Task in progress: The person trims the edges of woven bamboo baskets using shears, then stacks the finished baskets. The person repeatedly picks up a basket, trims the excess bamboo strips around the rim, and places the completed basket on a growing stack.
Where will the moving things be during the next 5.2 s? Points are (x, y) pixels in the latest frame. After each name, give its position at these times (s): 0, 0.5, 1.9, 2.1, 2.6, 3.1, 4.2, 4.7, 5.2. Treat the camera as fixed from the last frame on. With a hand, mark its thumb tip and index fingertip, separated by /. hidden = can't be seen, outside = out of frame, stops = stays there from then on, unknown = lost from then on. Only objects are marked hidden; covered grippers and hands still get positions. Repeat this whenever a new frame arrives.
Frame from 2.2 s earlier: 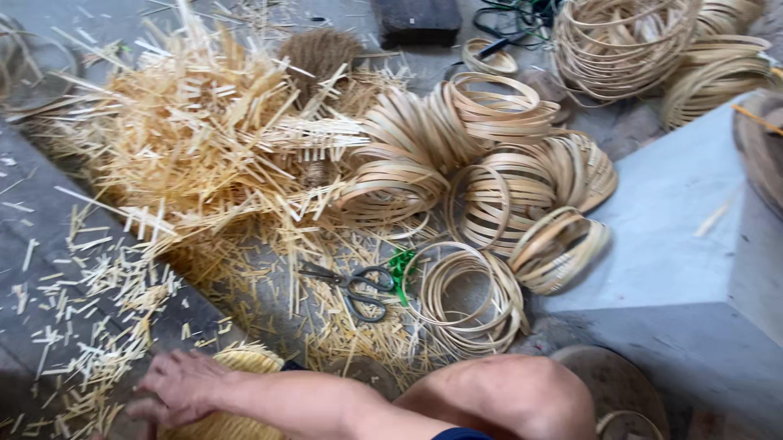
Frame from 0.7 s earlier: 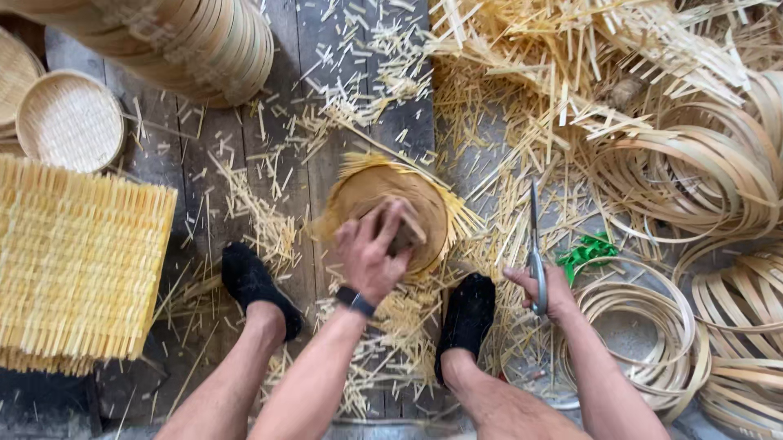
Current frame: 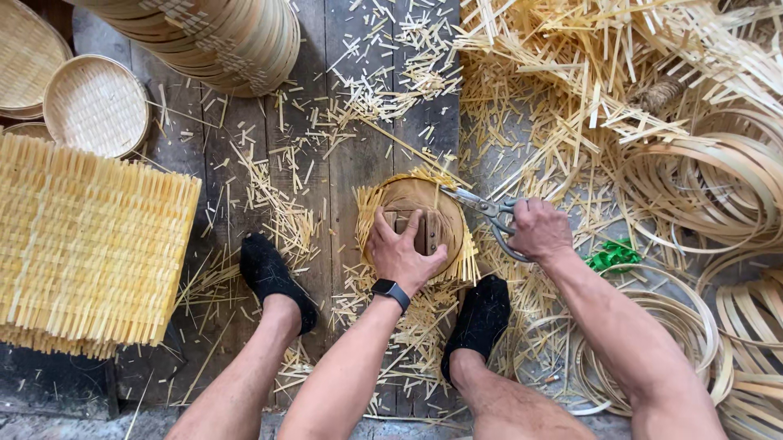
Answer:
round woven bamboo basket: (414, 229) (420, 233) (417, 235) (413, 237) (414, 237) (411, 240) (417, 238) (418, 240) (416, 245)
round wooden mold with handle: (415, 227) (422, 233) (419, 237) (414, 239) (415, 238) (414, 241) stops
left hand: (443, 247)/(420, 209) (434, 263)/(435, 222) (434, 270)/(440, 209) (435, 253)/(414, 206) (418, 261)/(425, 210) (427, 276)/(439, 218) (433, 279)/(445, 245) (443, 267)/(428, 206) (427, 279)/(440, 221)
right hand: (516, 215)/(524, 213) (505, 209)/(530, 200) (503, 229)/(526, 207) (492, 247)/(522, 230) (491, 218)/(514, 210) (505, 197)/(520, 203) (495, 215)/(518, 198) (495, 213)/(516, 201) (503, 202)/(520, 202)

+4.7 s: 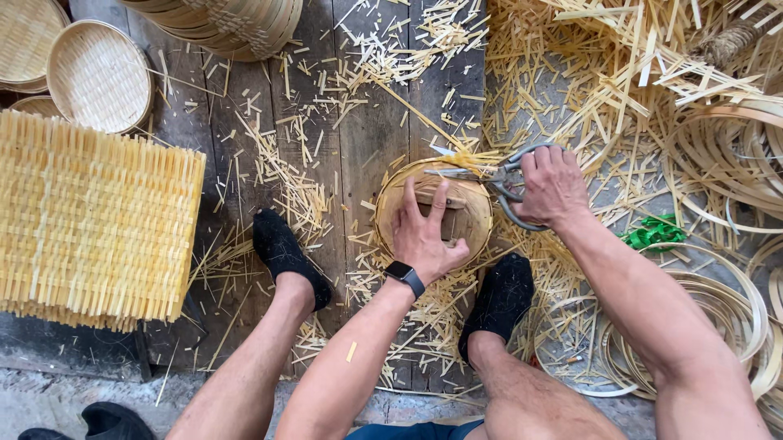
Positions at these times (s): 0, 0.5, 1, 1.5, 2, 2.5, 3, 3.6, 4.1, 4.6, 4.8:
metal shears: (499, 178) (499, 175) (494, 176) (557, 141) stops
round woven bamboo basket: (433, 215) (432, 220) (428, 222) (435, 224) (439, 227) (433, 216) (428, 221) (435, 218) (429, 217) (454, 177) (472, 171)
round wooden mold with handle: (434, 216) (432, 220) (429, 223) (434, 230) (438, 231) (433, 222) (428, 222) (434, 224) (429, 222) (454, 226) (464, 221)
left hand: (459, 243)/(444, 179) (442, 255)/(457, 195) (424, 265)/(466, 218) (430, 168)/(423, 164) (450, 171)/(443, 168) (387, 199)/(380, 196) (365, 239)/(375, 229) (415, 260)/(419, 260) (410, 259)/(414, 259) (423, 225)/(411, 200) (427, 220)/(423, 189)
right hand: (516, 187)/(540, 173) (526, 174)/(545, 175) (519, 178)/(531, 170) (524, 194)/(542, 177) (485, 198)/(493, 201) (481, 218)/(483, 221) (484, 231)/(479, 223) (482, 235)/(488, 235) (473, 236)/(482, 240) (444, 228)/(453, 199) (458, 222)/(456, 198)

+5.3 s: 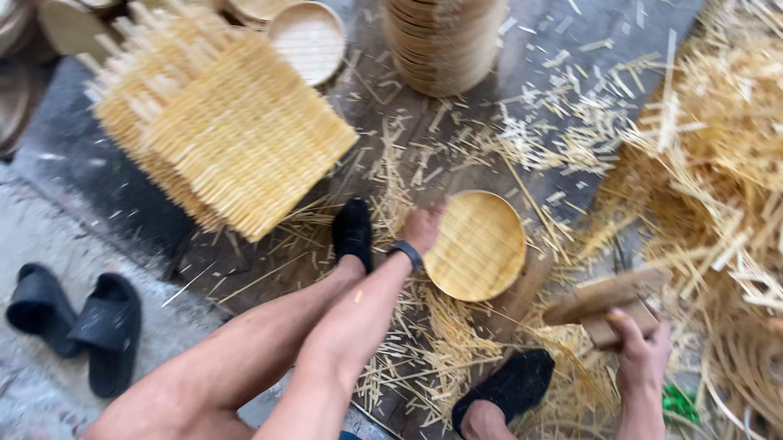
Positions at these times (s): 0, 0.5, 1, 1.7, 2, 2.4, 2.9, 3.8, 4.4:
round woven bamboo basket: (472, 244) (457, 233) outside outside outside outside outside hidden hidden
round wooden mold with handle: (608, 303) (602, 336) (602, 339) (603, 343) (582, 315) stops
tall stack of bamboo baskets: (443, 43) (443, 43) (443, 43) (443, 43) (443, 43) outside outside outside outside
left hand: (445, 199)/(432, 231) (484, 281)/(488, 267) (451, 13)/(480, 6) outside (443, 117)/(373, 87) (448, 98)/(400, 62) (490, 17)/outside (504, 8)/outside (381, 118)/(393, 58)
right hand: (613, 313)/(633, 301) (585, 337)/(639, 335) (582, 333)/(637, 335) (587, 335)/(644, 338) (573, 296)/(615, 274) (495, 181)/(499, 148) (485, 164)/(497, 140) (497, 159)/(506, 132) (638, 248)/(642, 245)

